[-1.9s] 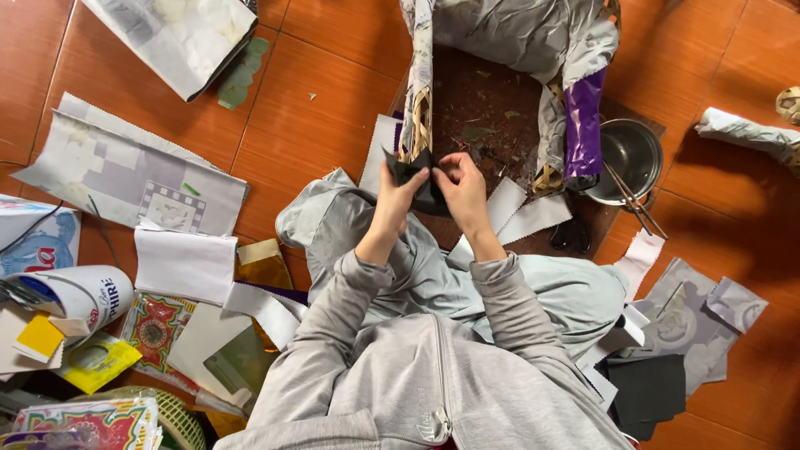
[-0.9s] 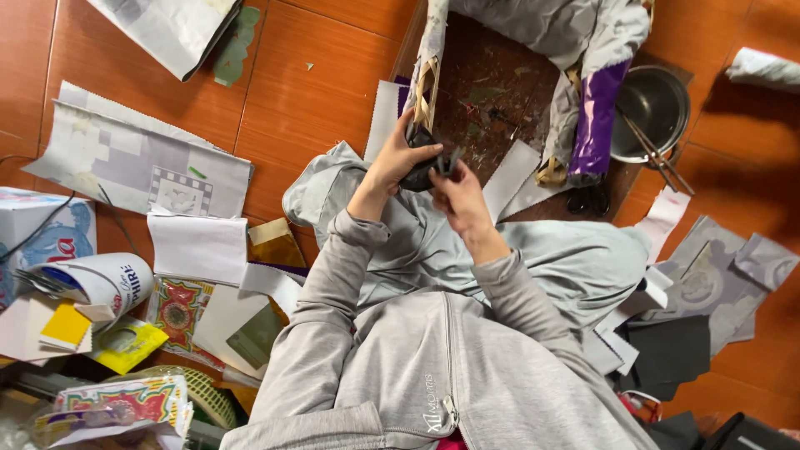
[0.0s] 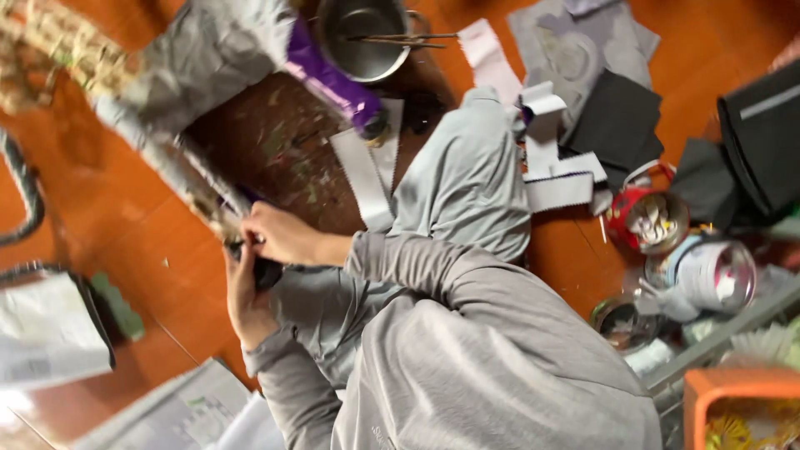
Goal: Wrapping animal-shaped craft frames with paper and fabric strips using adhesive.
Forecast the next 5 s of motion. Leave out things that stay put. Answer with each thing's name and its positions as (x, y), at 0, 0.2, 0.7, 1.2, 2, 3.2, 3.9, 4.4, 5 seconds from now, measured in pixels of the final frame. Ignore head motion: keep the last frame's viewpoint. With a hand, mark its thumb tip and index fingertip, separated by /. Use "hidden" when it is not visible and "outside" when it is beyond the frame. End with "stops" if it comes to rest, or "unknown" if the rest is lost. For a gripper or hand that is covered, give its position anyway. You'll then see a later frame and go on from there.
bamboo horse frame wrapped in grey paper: (200, 65) (207, 54) (178, 69) (192, 52) (198, 59) stops
purple paper strip with white back: (560, 188) (560, 188) (560, 188) (574, 174) (409, 251) (455, 55) (312, 72) (233, 265) (250, 235)
long white paper strip: hidden hidden hidden hidden (560, 227) (413, 234) (410, 228) (351, 248) (351, 248)
left hand: (249, 241)/(238, 224) (249, 241)/(243, 221) (251, 246)/(244, 227) (242, 239)/(243, 236) (216, 244)/(167, 255) (341, 253)/(336, 239) (326, 249)/(312, 238) (228, 293)/(238, 277) (235, 252)/(243, 254)
right hand: (250, 249)/(248, 237) (258, 255)/(251, 244) (525, 131)/(526, 128) (534, 197)/(532, 183) (377, 224)/(375, 218) (359, 13)/(363, 12) (324, 27)/(314, 18) (246, 258)/(211, 262) (297, 212)/(306, 226)

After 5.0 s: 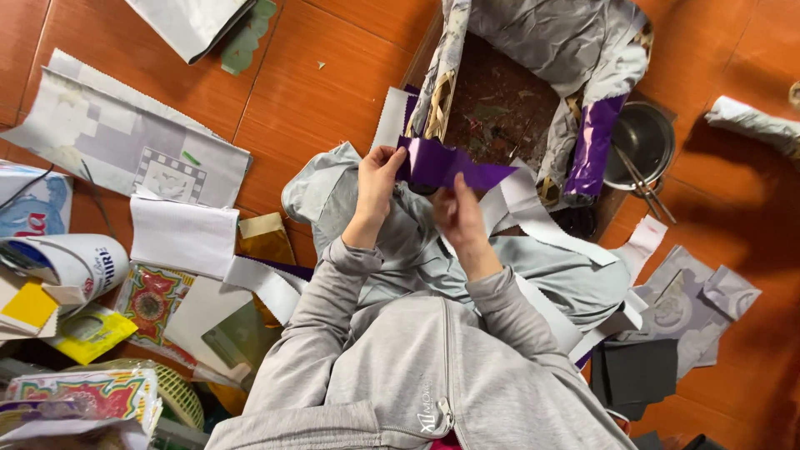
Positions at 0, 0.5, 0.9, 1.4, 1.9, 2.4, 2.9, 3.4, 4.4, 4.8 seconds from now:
bamboo horse frame wrapped in grey paper: (544, 35) (544, 35) (544, 35) (538, 18) (536, 32) (554, 32) (535, 12) (533, 21) (534, 26) (532, 30)
purple paper strip with white back: (456, 169) (457, 161) (453, 158) (448, 155) (427, 174) (383, 49) (439, 137) (434, 138) (410, 27) (453, 121)
left hand: (402, 148)/(402, 154) (405, 153)/(402, 151) (423, 156)/(418, 142) (438, 162)/(418, 138) (434, 169)/(415, 137) (486, 79)/(496, 38) (446, 147)/(414, 122) (434, 152)/(414, 129) (474, 85)/(488, 38) (438, 139)/(404, 82)
right hand: (460, 183)/(452, 197) (459, 163)/(452, 158) (451, 162)/(442, 163) (454, 153)/(438, 155) (427, 142)/(417, 142) (429, 150)/(430, 142) (453, 137)/(444, 137) (457, 141)/(445, 152) (437, 136)/(437, 133) (446, 134)/(437, 136)

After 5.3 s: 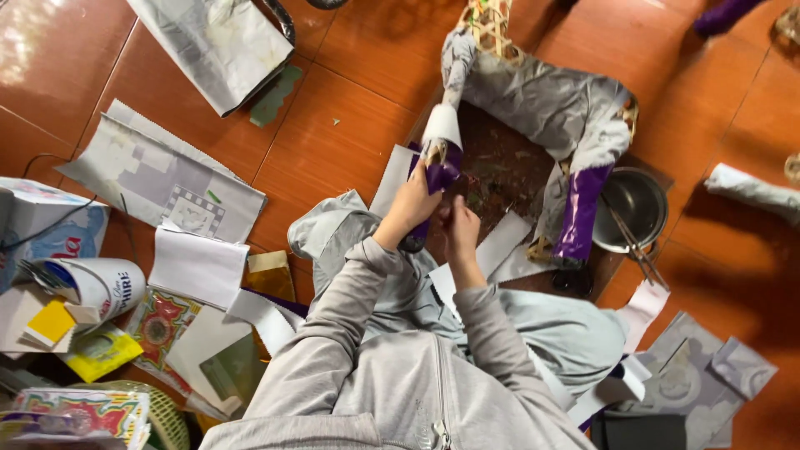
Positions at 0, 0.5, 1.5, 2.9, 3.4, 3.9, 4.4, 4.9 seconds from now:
bamboo horse frame wrapped in grey paper: (531, 100) (537, 95) (535, 100) (544, 97) (543, 94) (547, 102) (554, 95) (569, 113)
purple paper strip with white back: (440, 162) (432, 179) (401, 97) (418, 155) (447, 141) (435, 160) (438, 191) (439, 193)
left hand: (440, 191)/(418, 155) (447, 195)/(421, 148) (425, 118)/(410, 89) (432, 126)/(402, 77) (451, 141)/(431, 106) (450, 157)/(435, 111) (461, 116)/(463, 87) (480, 118)/(486, 107)
right hand: (455, 193)/(443, 208) (441, 150)/(427, 153) (428, 157)/(432, 152) (434, 131)/(433, 126) (468, 142)/(459, 143) (452, 110)/(440, 119) (538, 176)/(542, 166) (643, 279)/(645, 274)

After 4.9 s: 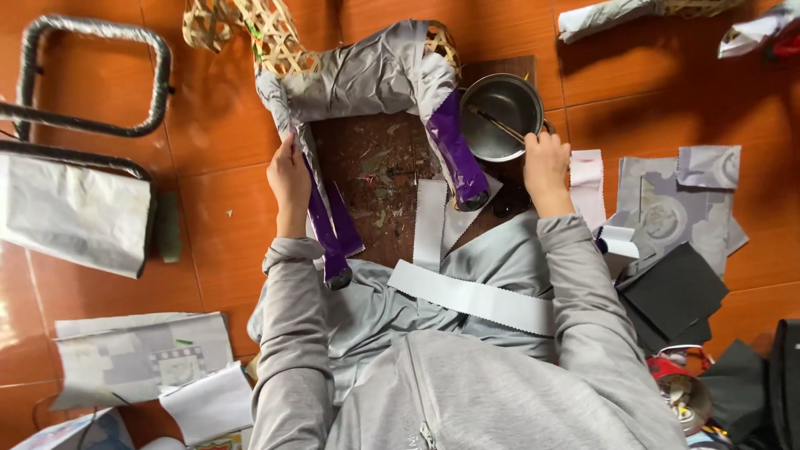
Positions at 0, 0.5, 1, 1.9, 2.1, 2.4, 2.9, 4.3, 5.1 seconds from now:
bamboo horse frame wrapped in grey paper: (356, 81) (354, 78) (343, 89) (335, 92) (333, 90) (338, 90) (330, 88) (356, 21) (154, 120)
black paper piece: (339, 278) (338, 277) (353, 284) (353, 286) (352, 284) (347, 287) (345, 287) (360, 214) hidden
purple paper strip with white back: (321, 225) (321, 221) (326, 223) (324, 226) (322, 223) (319, 217) (314, 213) (328, 130) (279, 137)
wooden glue stick: (502, 129) (495, 139) (353, 156) (472, 94) (525, 141) (522, 129) stops
left hand: (295, 145)/(293, 133) (294, 138)/(286, 125) (277, 153)/(269, 130) (293, 174)/(269, 131) (288, 156)/(268, 128) (258, 147)/(274, 127) (287, 153)/(275, 150) (279, 218)/(294, 200) (293, 208)/(262, 175)
right hand: (533, 149)/(531, 144) (526, 163)/(521, 158) (403, 183)/(393, 174) (485, 148)/(484, 132) (542, 161)/(544, 151) (374, 177)/(372, 175) (300, 156)/(302, 157) (338, 198)/(327, 156) (445, 188)/(438, 174)

